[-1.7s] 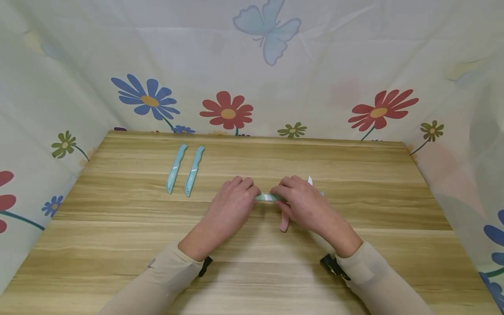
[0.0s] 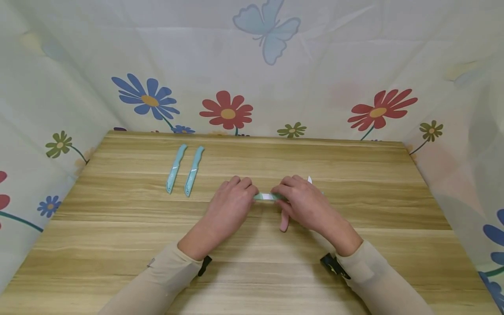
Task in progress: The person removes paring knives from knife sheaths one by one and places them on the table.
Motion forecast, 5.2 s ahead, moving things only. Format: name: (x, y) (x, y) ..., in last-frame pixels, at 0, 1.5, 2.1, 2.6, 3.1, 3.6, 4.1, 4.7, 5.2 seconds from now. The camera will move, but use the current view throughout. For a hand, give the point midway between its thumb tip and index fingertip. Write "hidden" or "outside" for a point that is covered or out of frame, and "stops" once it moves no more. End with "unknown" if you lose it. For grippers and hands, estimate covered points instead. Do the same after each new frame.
green-handled paring knife: (258, 197) (257, 195) (256, 195) (254, 194) (254, 194) (253, 193) (252, 192) stops
green knife sheath: (277, 197) (279, 195) (280, 195) (282, 194) (283, 194) (284, 193) stops
left hand: (250, 197) (247, 196) (246, 196) (245, 195) (243, 195) (243, 194) (241, 193) (238, 192) (237, 191)

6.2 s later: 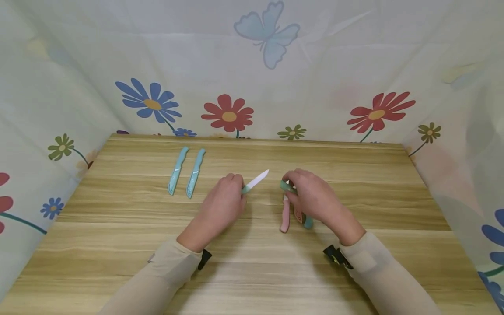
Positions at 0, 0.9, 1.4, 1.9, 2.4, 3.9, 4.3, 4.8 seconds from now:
green-handled paring knife: (248, 187) (254, 187) (259, 191) (266, 191) (264, 191) (263, 187) (262, 209) (262, 209)
green knife sheath: (288, 187) (280, 195) (274, 206) (276, 215) (276, 220) (274, 211) (275, 207) (275, 207)
left hand: (239, 192) (248, 188) (252, 190) (257, 195) (259, 195) (259, 196) (257, 192) (250, 186)
right hand: (278, 187) (269, 183) (267, 188) (269, 196) (271, 207) (268, 192) stops

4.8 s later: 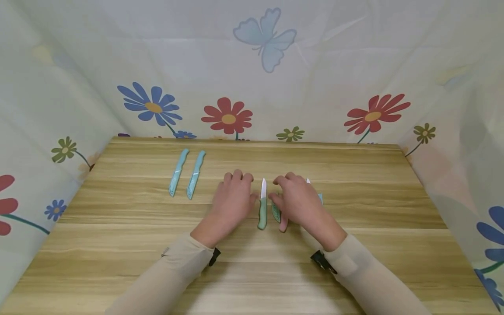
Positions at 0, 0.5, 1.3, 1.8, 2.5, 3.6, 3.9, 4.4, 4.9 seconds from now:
light blue sheathed paring knife: (196, 174) (196, 174) (196, 174) (196, 174) (194, 183) (207, 180) (213, 179) (215, 178) (220, 171)
left hand: (250, 187) (238, 181) (209, 165) (198, 157) (198, 153) (198, 158) (202, 159) (204, 161) (209, 155)
right hand: (266, 189) (264, 191) (254, 193) (245, 191) (234, 187) (219, 189) (221, 196) (226, 191) (229, 188)

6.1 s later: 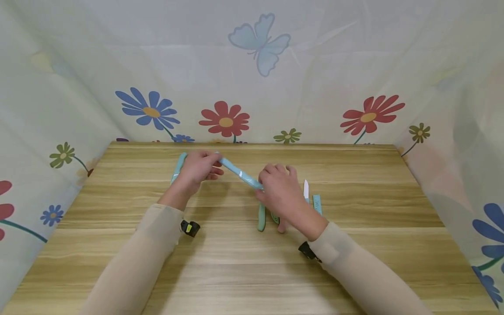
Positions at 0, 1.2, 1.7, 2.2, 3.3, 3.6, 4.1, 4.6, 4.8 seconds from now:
light blue sheathed paring knife: (240, 173) (261, 182) (262, 181) (262, 181) (261, 182) stops
left hand: (218, 158) (234, 176) (236, 178) (236, 177) (245, 177) (248, 183) (248, 186) stops
right hand: (253, 188) (277, 186) (277, 183) (277, 183) (276, 184) (274, 185) stops

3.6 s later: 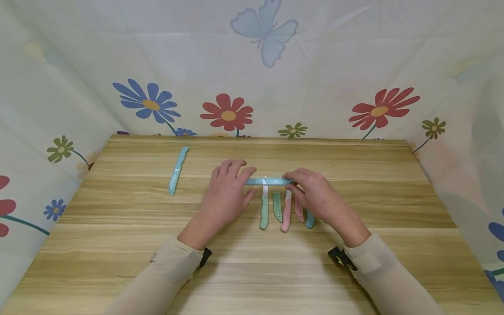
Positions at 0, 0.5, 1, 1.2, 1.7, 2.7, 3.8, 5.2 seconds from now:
light blue sheathed paring knife: (264, 182) (264, 183) (265, 184) (265, 184) (265, 186) (269, 195) stops
left hand: (251, 180) (251, 184) (250, 185) (250, 185) (251, 187) (256, 194) stops
right hand: (279, 183) (277, 184) (277, 185) (277, 185) (275, 185) (270, 195) stops

